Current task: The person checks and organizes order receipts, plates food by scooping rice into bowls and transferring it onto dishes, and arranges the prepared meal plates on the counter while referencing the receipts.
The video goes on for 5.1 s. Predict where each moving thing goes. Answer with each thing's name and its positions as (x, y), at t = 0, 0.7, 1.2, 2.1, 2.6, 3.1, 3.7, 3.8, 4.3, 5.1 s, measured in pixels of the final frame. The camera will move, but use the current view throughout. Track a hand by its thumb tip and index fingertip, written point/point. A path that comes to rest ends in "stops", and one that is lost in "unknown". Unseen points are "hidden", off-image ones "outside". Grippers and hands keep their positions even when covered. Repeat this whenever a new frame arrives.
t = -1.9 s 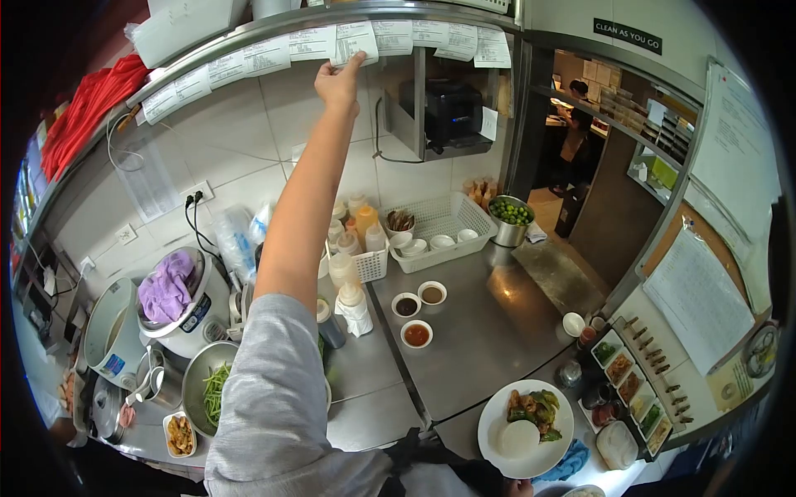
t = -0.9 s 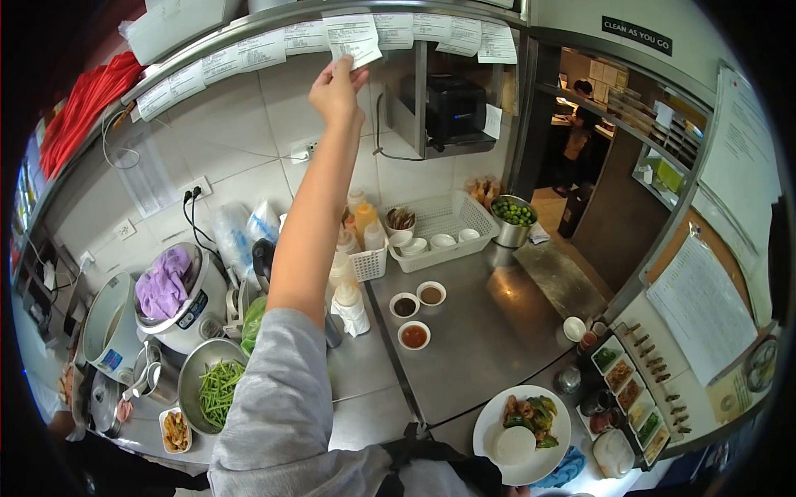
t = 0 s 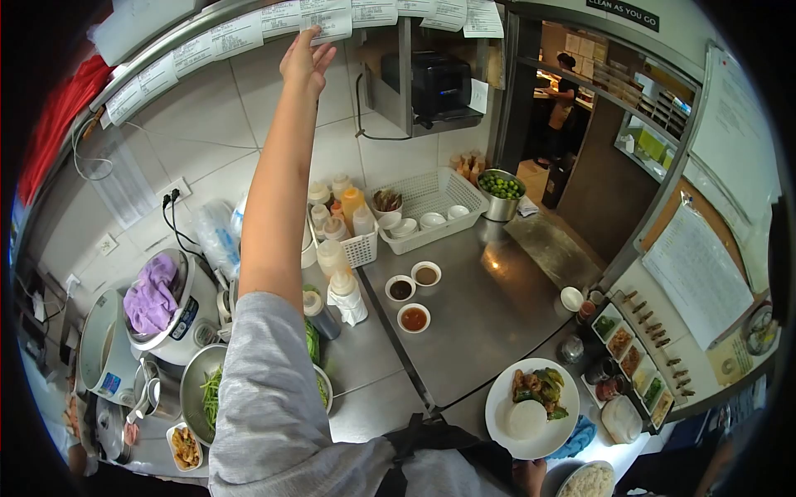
round white plate with rice and stir-fry: (532, 409) (525, 407) (511, 392) (499, 364) (501, 363) (502, 316) (520, 262) stops
white paper order receipt: (326, 20) hidden hidden hidden hidden hidden hidden hidden (327, 14) (524, 375)
wooden clothespin: (674, 362) (674, 362) (674, 362) (681, 368) (582, 347) (572, 312) (567, 281) (566, 276) (562, 252) (562, 252)
left hand: (317, 29)/(309, 34) (487, 372)/(485, 378) (479, 397)/(479, 396) (467, 367)/(466, 379) (477, 381)/(476, 382) (483, 334)/(483, 334) (501, 265)/(494, 271) (502, 258)/(487, 253) (378, 68)/(377, 57) (508, 397)/(521, 377)
right hand: (529, 450)/(515, 458) (539, 449)/(545, 442) (579, 442)/(591, 435) (682, 368)/(682, 368) (582, 347)/(581, 350) (551, 385)/(559, 378) (575, 434)/(580, 436) (576, 434)/(582, 436) (581, 427)/(590, 420) (557, 405)/(558, 401)

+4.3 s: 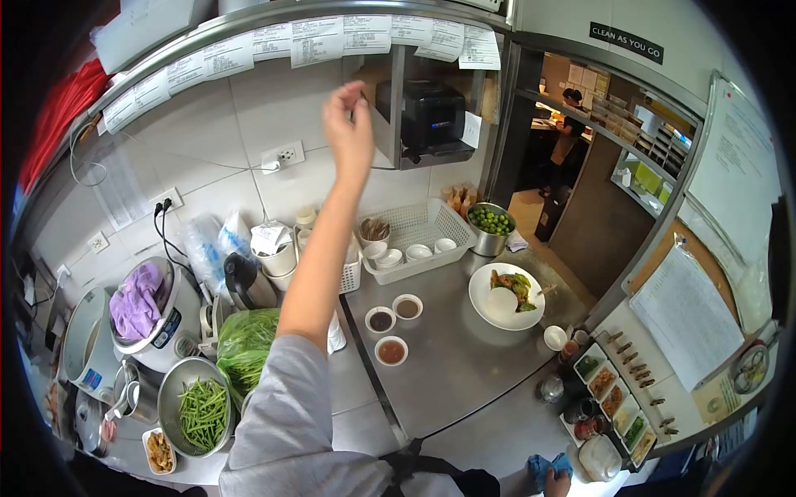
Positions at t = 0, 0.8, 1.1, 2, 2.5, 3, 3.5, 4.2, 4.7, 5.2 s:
white paper order receipt: (316, 41) (498, 416) (489, 434) (486, 434) (486, 421) (330, 65) (317, 60) (325, 37) stops
blue cleaning cloth: (547, 470) (551, 468) (551, 468) (539, 465) (504, 478) (508, 449) (508, 449) (511, 452) (460, 450) (456, 447)
left hand: (364, 100)/(363, 89) (479, 436)/(494, 417) (470, 451)/(484, 434) (470, 451)/(487, 424) (475, 433)/(488, 410) (320, 71)/(325, 54) (302, 49)/(307, 41) (338, 160)/(344, 161) (466, 434)/(472, 433) (452, 420)/(456, 428)
right hand: (555, 467)/(566, 460) (529, 446)/(531, 442) (488, 449)/(491, 449) (540, 462)/(548, 459) (513, 470)/(520, 470) (504, 454)/(517, 448) (505, 455)/(516, 449) (513, 456)/(525, 451) (480, 439)/(480, 431) (462, 447)/(472, 440)

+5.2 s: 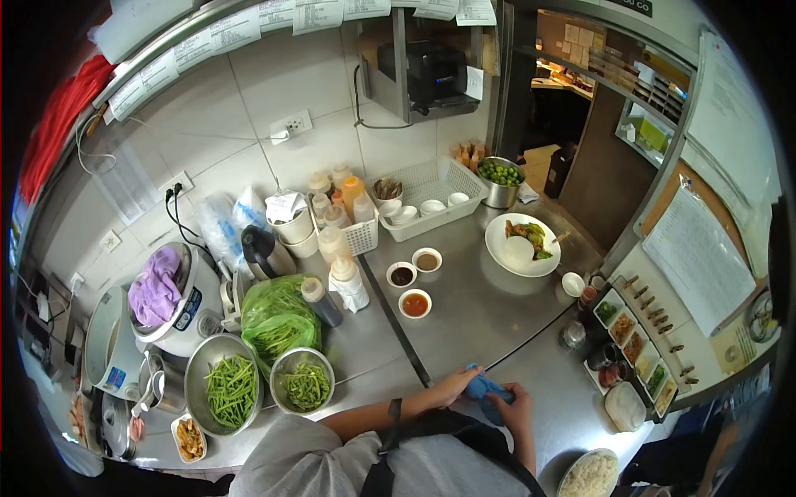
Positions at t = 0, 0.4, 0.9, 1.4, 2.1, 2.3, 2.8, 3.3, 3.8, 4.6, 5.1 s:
blue cleaning cloth: (488, 393) (524, 409) (505, 408) (528, 409) (522, 406) (519, 412) (509, 434) (509, 434) (515, 423) (360, 450) (312, 464)
square white bowl of stir-fry with carrots: (189, 437) (189, 437) (189, 437) (189, 437) (189, 437) (189, 437) (189, 437) (189, 437) (189, 439) (175, 448) (298, 455)
left hand: (481, 367)/(485, 376) (484, 402)/(478, 400) (442, 397)/(445, 391) (461, 390)/(465, 385) (463, 400)/(467, 394) (461, 404)/(462, 401) (382, 453)/(388, 453) (196, 474)/(196, 468) (186, 458)/(187, 451) (172, 464)/(182, 462) (265, 463)/(277, 455)
right hand: (493, 394)/(502, 386) (554, 395)/(557, 399) (513, 394)/(525, 373) (517, 392)/(524, 384) (518, 388)/(523, 382) (521, 375)/(523, 369) (399, 393)/(396, 388) (449, 392)/(452, 382) (498, 414)/(522, 399) (377, 441)/(382, 427) (349, 453)/(328, 435)

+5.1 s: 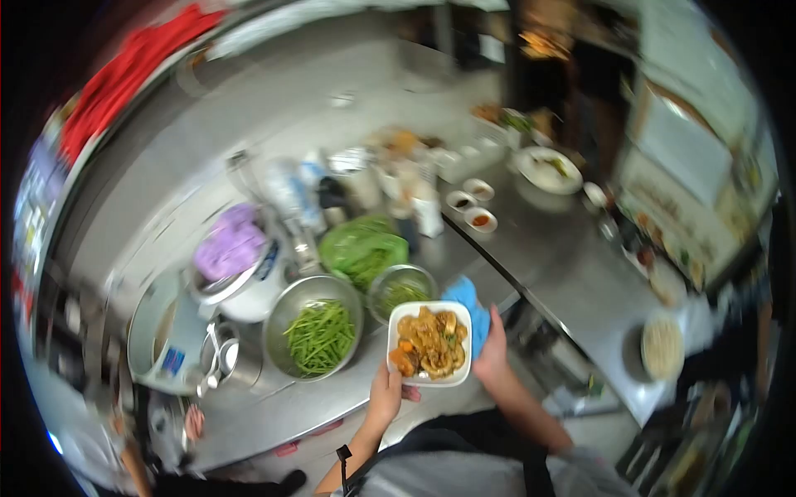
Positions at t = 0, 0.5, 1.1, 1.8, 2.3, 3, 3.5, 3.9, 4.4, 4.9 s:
blue cleaning cloth: (468, 311) (606, 357) (674, 358) (663, 326) (665, 339) (500, 323) (461, 296) (458, 329) (401, 372) (481, 372)
square white bowl of stir-fry with carrots: (429, 343) (542, 294) (551, 269) stops
large round bowl of rice: (662, 349) (662, 349) (648, 350) (637, 325) (633, 309) stops
square white bowl of fried rice: hidden hidden hidden hidden (273, 403) (273, 403) (273, 403) (275, 402) (325, 411) (422, 375)
left hand: (393, 367)/(401, 359) (518, 301)/(521, 307) (630, 293)/(626, 289) (632, 292)/(624, 295) (616, 341)/(612, 349) (445, 348)/(445, 346) (241, 425)/(242, 429) (269, 425)/(271, 420) (312, 436)/(324, 433) (408, 413)/(405, 402)
right hand: (485, 312)/(461, 303) (613, 338)/(598, 346) (682, 354)/(674, 358) (667, 323)/(662, 323) (670, 339)/(674, 336) (508, 313)/(501, 298) (468, 298)/(461, 281) (458, 325)/(456, 316) (418, 368)/(401, 354) (499, 369)/(479, 353)

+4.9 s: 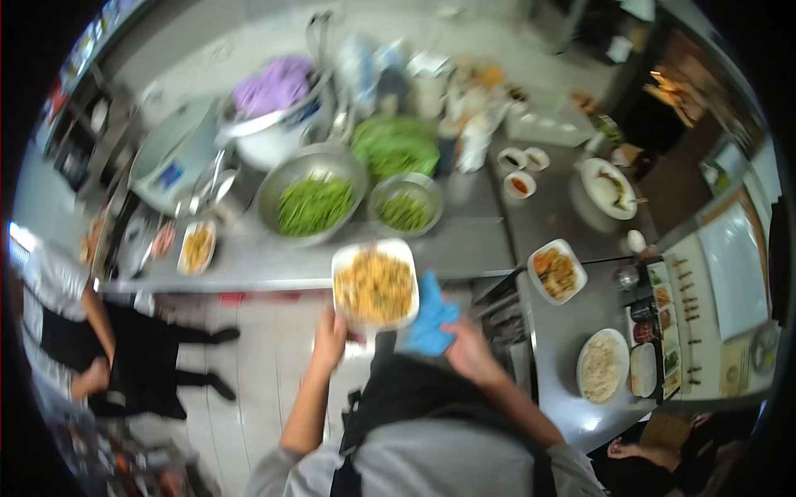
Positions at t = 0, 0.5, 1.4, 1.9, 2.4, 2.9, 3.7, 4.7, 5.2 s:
blue cleaning cloth: (430, 317) (474, 347) (575, 325) stops
square white bowl of fried rice: (374, 285) (522, 297) (576, 210) stops
left hand: (341, 313)/(346, 302) (482, 298)/(492, 292) (557, 204)/(555, 207) (553, 201)/(550, 202) (553, 192)/(546, 194) (532, 239)/(539, 235) (412, 392)/(417, 387) (377, 279)/(373, 272) (385, 285)/(392, 297)
right hand: (448, 325)/(440, 298) (525, 311)/(504, 298) (625, 312)/(637, 304) (702, 325)/(702, 327) (716, 336)/(712, 345) (671, 310)/(664, 308) (510, 358)/(505, 348) (481, 407)/(484, 398) (396, 340)/(393, 343)

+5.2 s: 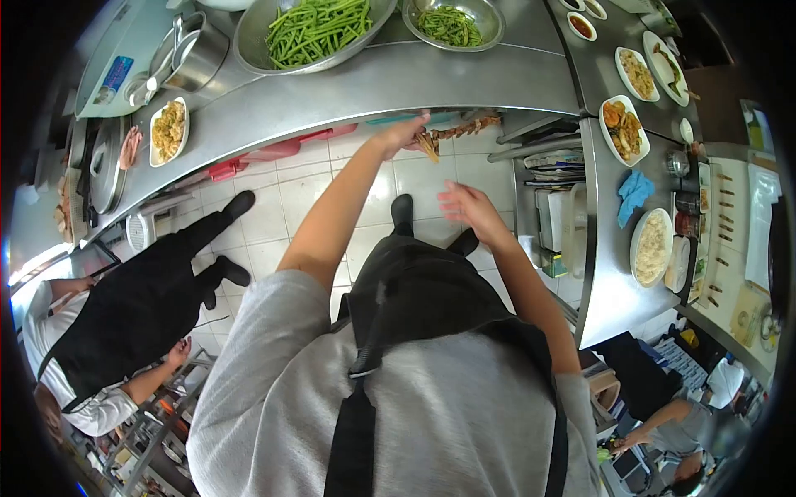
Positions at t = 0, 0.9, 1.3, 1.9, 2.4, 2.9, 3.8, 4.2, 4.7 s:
wooden clothespin: (428, 145) (516, 127) (687, 80) (677, 89) (680, 81) (680, 81) hidden hidden hidden
left hand: (425, 115)/(431, 130) (498, 129)/(511, 117) (556, 73)/(555, 63) (595, 47)/(587, 41) (581, 8)/(582, 13) (540, 6)/(538, 9) (555, 17)/(555, 20) (515, 9)/(513, 10) outside
right hand: (453, 186)/(444, 189) (530, 142)/(539, 122) (680, 91)/(686, 92) (676, 89)/(682, 99) unknown

